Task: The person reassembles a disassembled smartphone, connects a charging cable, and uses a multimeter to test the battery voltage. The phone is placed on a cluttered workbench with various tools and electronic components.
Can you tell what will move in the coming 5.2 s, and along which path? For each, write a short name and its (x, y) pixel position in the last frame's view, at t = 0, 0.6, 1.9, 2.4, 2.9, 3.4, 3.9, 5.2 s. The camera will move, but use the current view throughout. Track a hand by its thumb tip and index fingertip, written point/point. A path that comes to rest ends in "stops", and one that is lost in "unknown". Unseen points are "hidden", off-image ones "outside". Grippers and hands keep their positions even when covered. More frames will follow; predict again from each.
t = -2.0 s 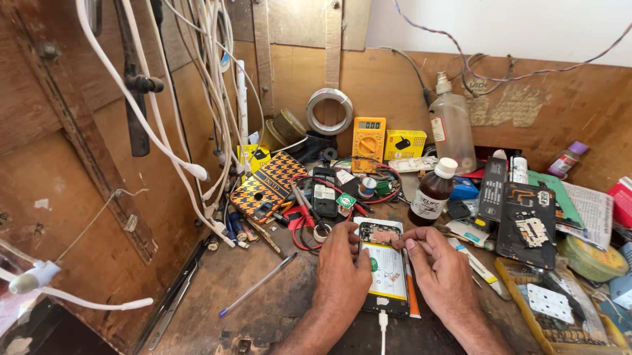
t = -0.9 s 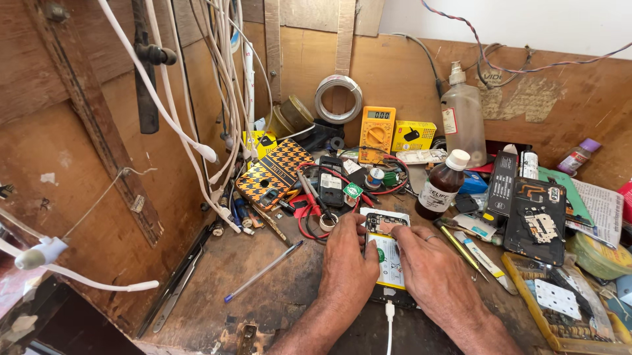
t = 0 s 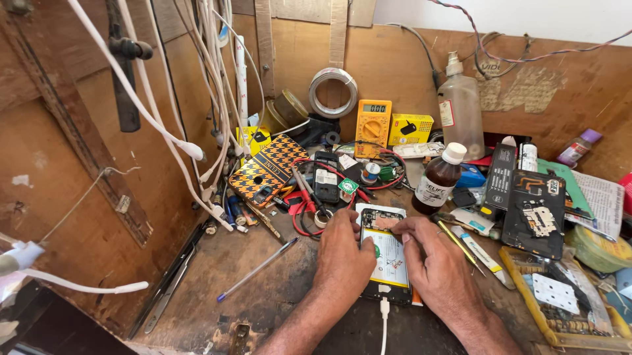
black smartphone with exposed battery: (385, 254) (385, 254) (385, 254) (391, 255) (371, 225) (347, 195) (363, 196) (364, 194)
white charging cable: (384, 325) (384, 325) (384, 325) (397, 332) (388, 310) (383, 318) (398, 298) (382, 283)
left hand: (365, 240)/(353, 216) (367, 241)/(355, 218) (369, 241)/(360, 234) (382, 247)/(368, 236) (360, 214)/(352, 209) (339, 187)/(324, 183) (363, 178)/(349, 179) (362, 186)/(352, 179)
right hand: (408, 238)/(403, 230) (399, 244)/(396, 230) (419, 233)/(424, 227) (419, 236)/(422, 229) (420, 223)/(423, 222) (334, 242)/(369, 203) (361, 237)/(379, 197) (400, 219)/(387, 213)

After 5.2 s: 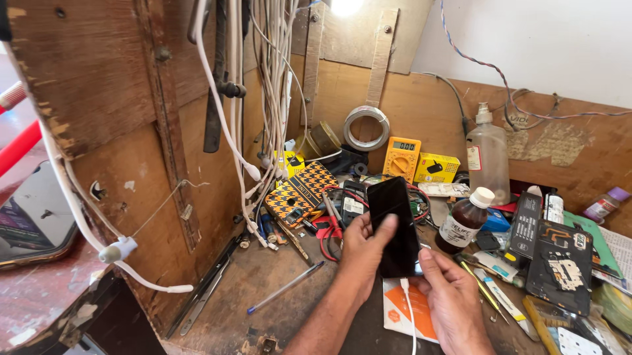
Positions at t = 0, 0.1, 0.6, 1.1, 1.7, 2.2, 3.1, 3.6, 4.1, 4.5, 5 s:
black smartphone with exposed battery: (393, 227) (396, 228) (395, 232) (396, 232) (400, 230) (400, 232) (381, 217) (382, 218) (382, 218) (375, 215) (372, 219)
left hand: (392, 219)/(381, 211) (381, 220)/(381, 210) (375, 230)/(379, 212) (376, 230)/(379, 214) (382, 225)/(386, 216) (386, 231)/(386, 220) (365, 219)/(367, 207) (367, 218)/(369, 206) (367, 217)/(368, 206) (385, 211)/(375, 206) (396, 219)/(367, 208)
right hand: (427, 255)/(413, 248) (430, 254)/(416, 248) (431, 253)/(415, 249) (431, 253)/(415, 250) (435, 253)/(419, 248) (434, 253)/(418, 250) (397, 269)/(392, 272) (398, 272)/(392, 273) (399, 274)/(395, 275) (395, 273)/(398, 272) (390, 278)/(391, 275)

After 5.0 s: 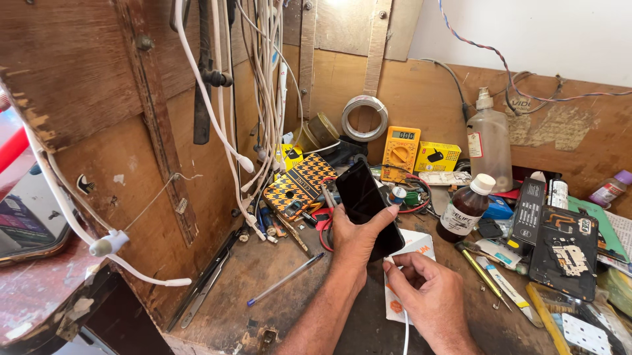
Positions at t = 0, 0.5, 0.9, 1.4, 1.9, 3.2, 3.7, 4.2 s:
black smartphone with exposed battery: (369, 210) (373, 209) (373, 208) (376, 208) (375, 207) (330, 163) (361, 198) (366, 214)
white charging cable: (406, 316) (407, 311) (407, 309) (406, 307) stops
left hand: (394, 210)/(364, 200) (398, 209)/(364, 195) (398, 207)/(359, 192) (402, 207)/(364, 190) (402, 206)/(371, 190) (359, 160)/(327, 153) (383, 198)/(366, 183) (339, 191)/(376, 188)
right hand: (389, 269)/(390, 267) (389, 264)/(391, 270) (390, 264)/(391, 270) (392, 265)/(393, 270) (392, 264)/(394, 269) (397, 264)/(397, 271) stops

